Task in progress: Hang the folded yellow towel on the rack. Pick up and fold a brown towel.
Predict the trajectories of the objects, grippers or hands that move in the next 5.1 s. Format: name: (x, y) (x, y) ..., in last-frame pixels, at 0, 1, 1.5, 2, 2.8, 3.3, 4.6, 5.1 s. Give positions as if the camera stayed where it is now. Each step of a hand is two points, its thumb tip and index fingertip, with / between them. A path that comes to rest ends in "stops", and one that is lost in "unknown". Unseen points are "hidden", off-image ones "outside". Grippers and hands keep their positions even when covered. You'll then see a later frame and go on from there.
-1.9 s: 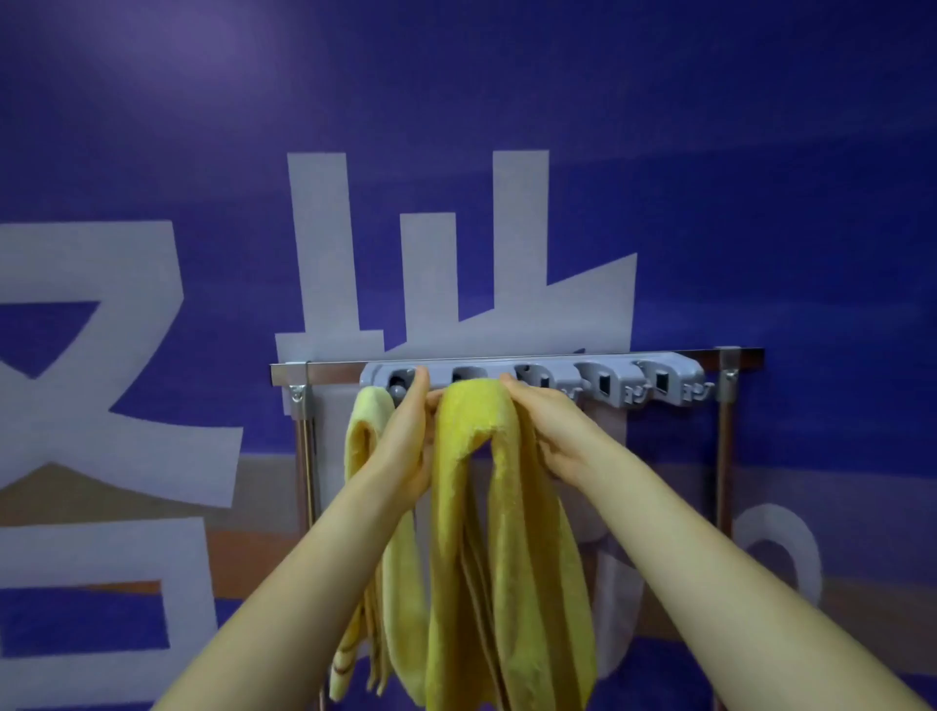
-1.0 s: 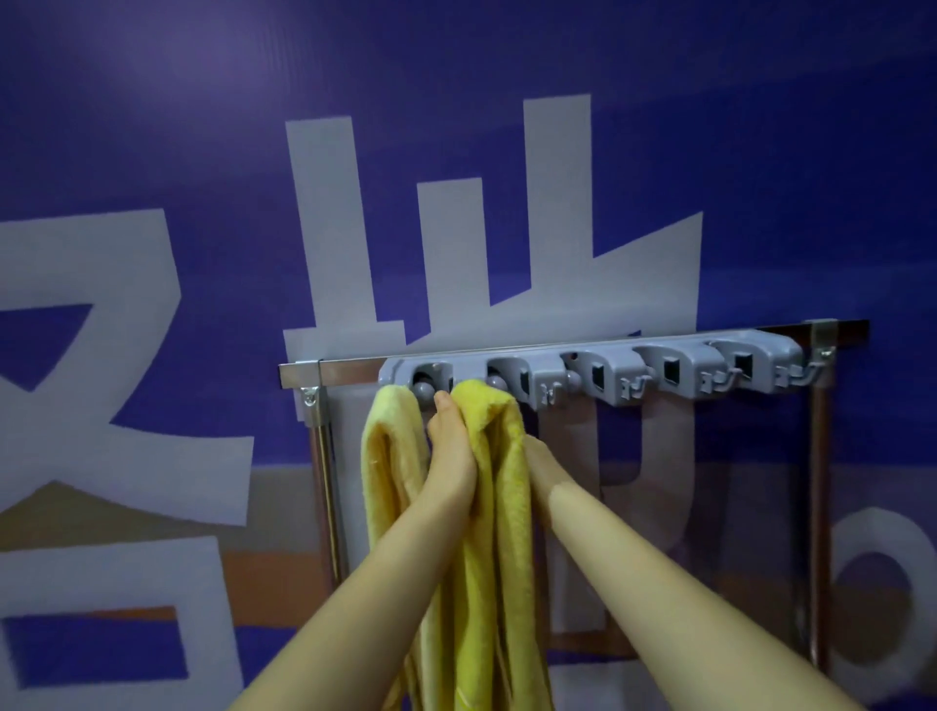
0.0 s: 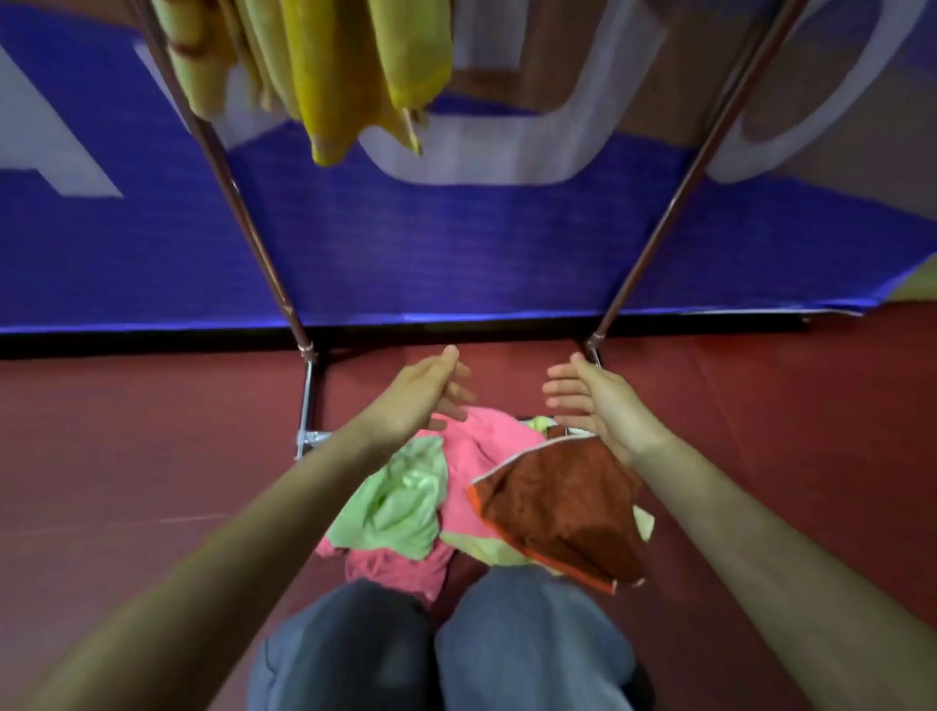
brown towel with orange trim: (564, 506) (567, 490) (540, 509) (516, 433) outside outside outside hidden
left hand: (451, 346)/(474, 376) (432, 453)/(453, 476) (447, 443)/(458, 449) (464, 350)/(461, 373) (266, 372)/(260, 411) (427, 409)/(445, 461) (353, 526)/(389, 531) unknown
right hand: (570, 357)/(545, 376) (478, 506)/(473, 483) (476, 472)/(481, 471) (508, 274)/(513, 276) outside (620, 364)/(589, 335) (533, 571)/(574, 595) unknown

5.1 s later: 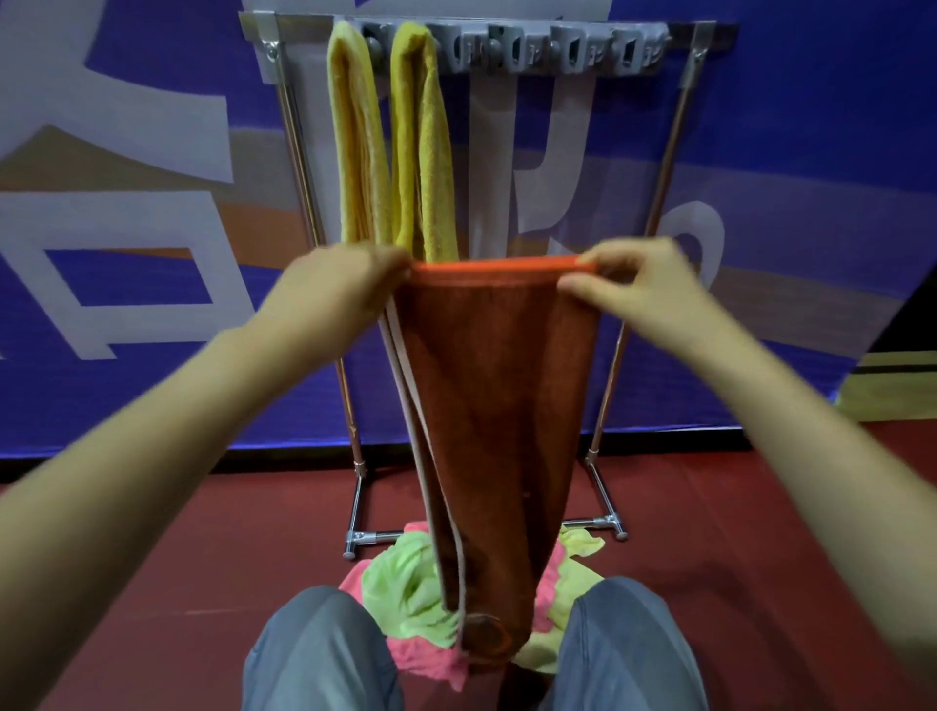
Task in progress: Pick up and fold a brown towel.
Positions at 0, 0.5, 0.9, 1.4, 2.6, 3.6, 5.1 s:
brown towel with orange trim: (490, 440) (495, 466) (492, 492) (477, 562) (462, 494) (475, 393) (463, 492)
left hand: (408, 260)/(410, 258) (405, 294)/(422, 288) (408, 334)/(412, 355) (459, 407)/(472, 423) (403, 320)/(419, 335) (455, 60)/(439, 98) (457, 356)/(468, 378)
right hand: (554, 286)/(553, 287) (562, 311)/(557, 284) (559, 329)/(565, 330) (472, 407)/(477, 415) (481, 338)/(476, 337) (508, 131)/(507, 123) (451, 401)/(438, 413)

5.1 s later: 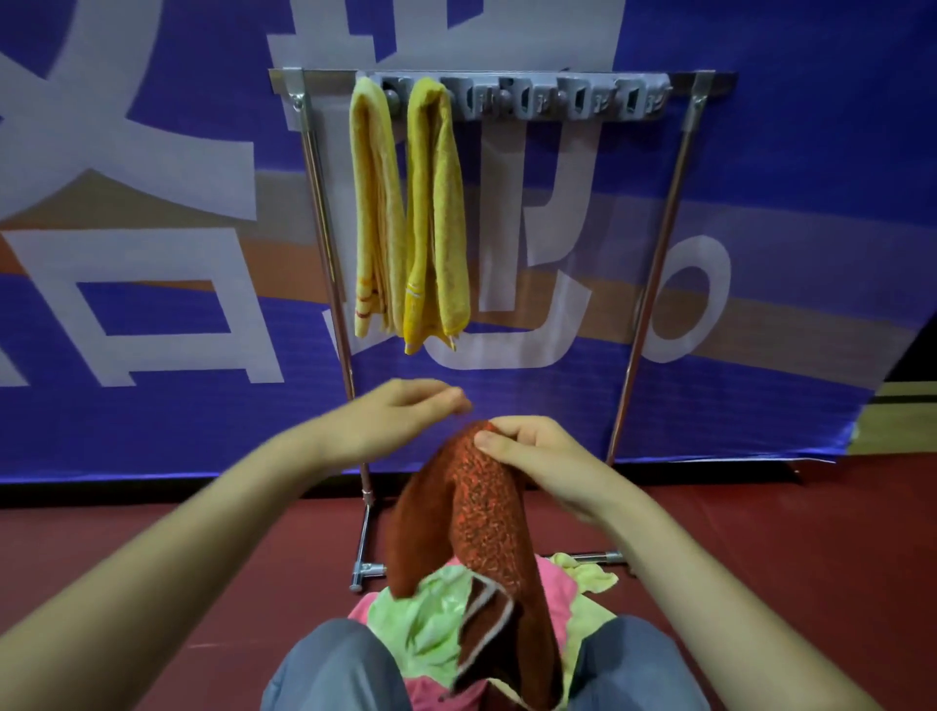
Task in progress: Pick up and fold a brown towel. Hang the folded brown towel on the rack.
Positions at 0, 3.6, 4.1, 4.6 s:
brown towel with orange trim: (476, 528) hidden (503, 218) (503, 218)

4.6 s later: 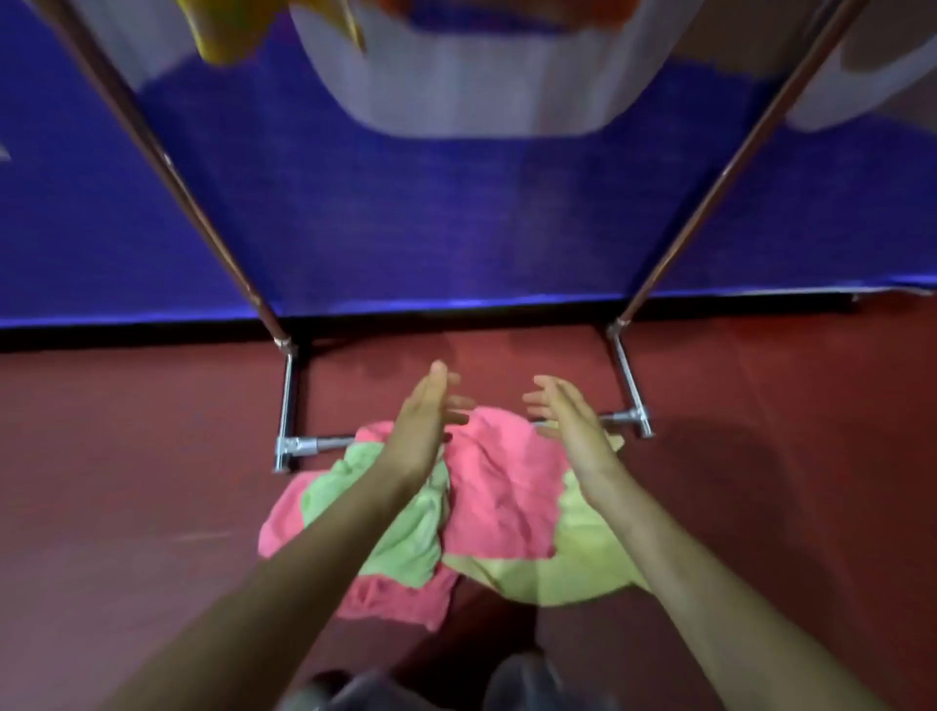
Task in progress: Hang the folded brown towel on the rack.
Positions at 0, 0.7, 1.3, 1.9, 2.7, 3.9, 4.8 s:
pink towel with label: (501, 481) (501, 481) (465, 469) outside hidden hidden hidden
left hand: (456, 374)/(488, 397) (436, 469)/(439, 475) (454, 442)/(464, 442) (649, 674)/(548, 324) unknown
right hand: (544, 377)/(531, 373) (527, 517)/(527, 521) (510, 441)/(480, 462) (809, 241)/(523, 353) unknown

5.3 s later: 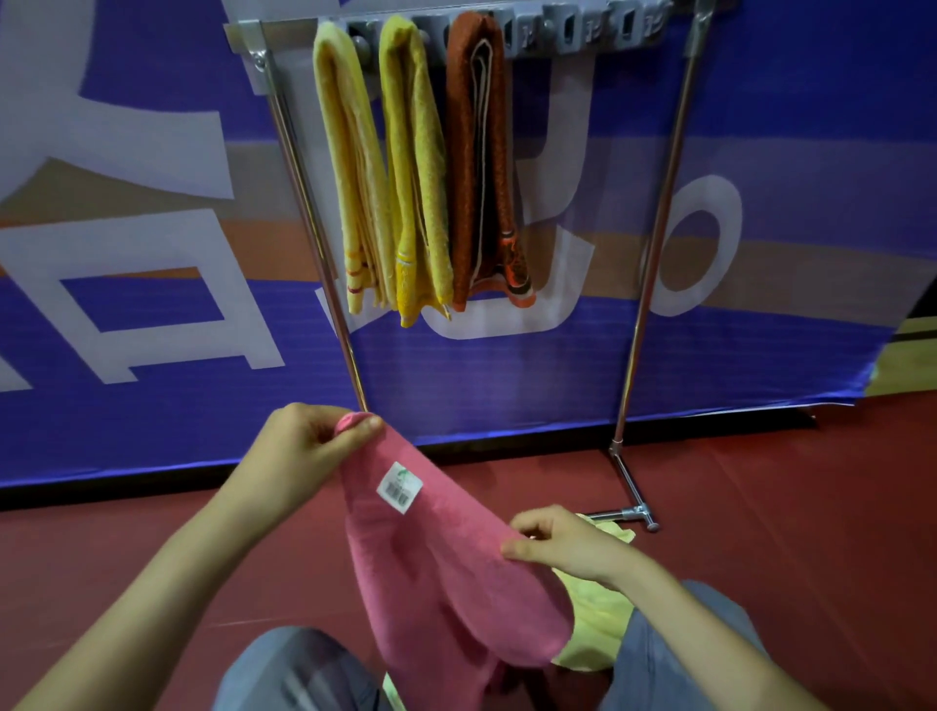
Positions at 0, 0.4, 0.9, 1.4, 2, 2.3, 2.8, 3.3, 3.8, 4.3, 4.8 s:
pink towel with label: (447, 579) (461, 585) (507, 608) (503, 611) (489, 634) (492, 634) (501, 553) (502, 509) (496, 572) (498, 616) (480, 589)
left hand: (375, 415)/(362, 446) (360, 430)/(370, 459) (495, 509)/(523, 533) (498, 532)/(522, 520) (473, 533)/(479, 544) (455, 543)/(451, 563) (419, 432)/(424, 451) (399, 366)/(417, 373) (412, 446)/(423, 469) (473, 468)/(493, 500) (470, 459)/(487, 450)
right hand: (490, 546)/(506, 561) (528, 525)/(551, 542) (525, 464)/(511, 471) (529, 468)/(514, 475) (540, 587)/(560, 609) (563, 600)/(566, 612) (581, 418)/(593, 423) (590, 335)/(599, 345) (564, 415)/(575, 412) (511, 450)/(494, 478) (497, 460)/(500, 407)

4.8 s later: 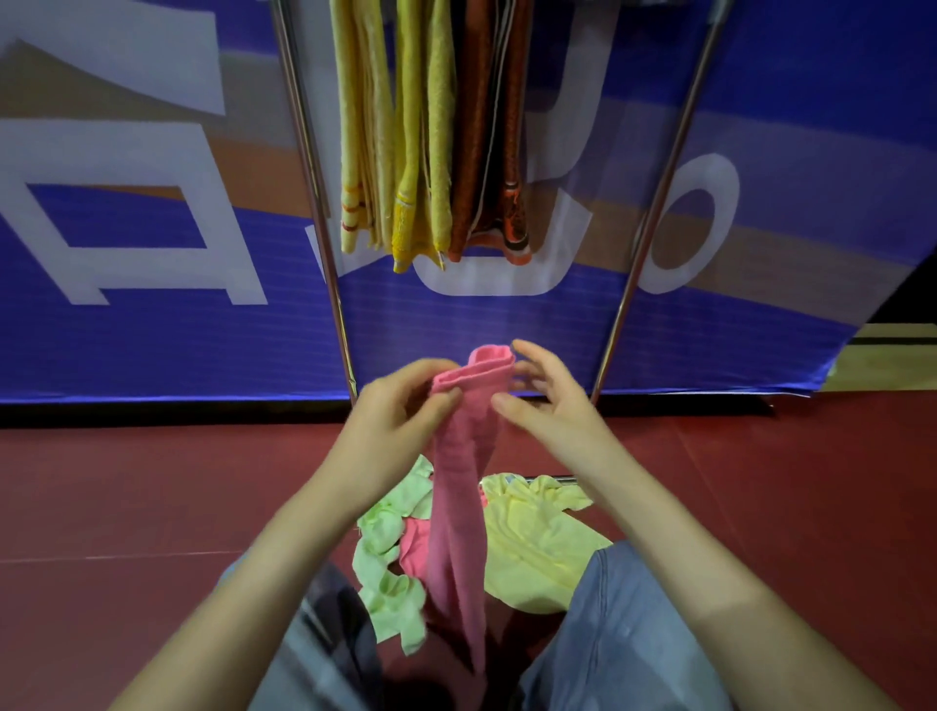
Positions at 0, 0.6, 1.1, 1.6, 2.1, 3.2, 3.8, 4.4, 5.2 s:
pink towel with label: (461, 506) (461, 458) (461, 475) (437, 442) (409, 475) (491, 447) (603, 393) (650, 124) (560, 107)
left hand: (463, 384)/(481, 375) (416, 281)/(439, 267) (487, 350)/(467, 333) (461, 199)/(426, 235) (331, 298)/(299, 330) (505, 329)/(498, 373) (617, 220)/(634, 241) (634, 21)/(649, 55) outside
right hand: (487, 393)/(493, 345) (485, 316)/(483, 299) (460, 377)/(500, 359) (456, 487)/(446, 471) (476, 505)/(473, 516) (564, 415)/(507, 421) (641, 262)/(570, 286) (684, 42)/(622, 80) outside

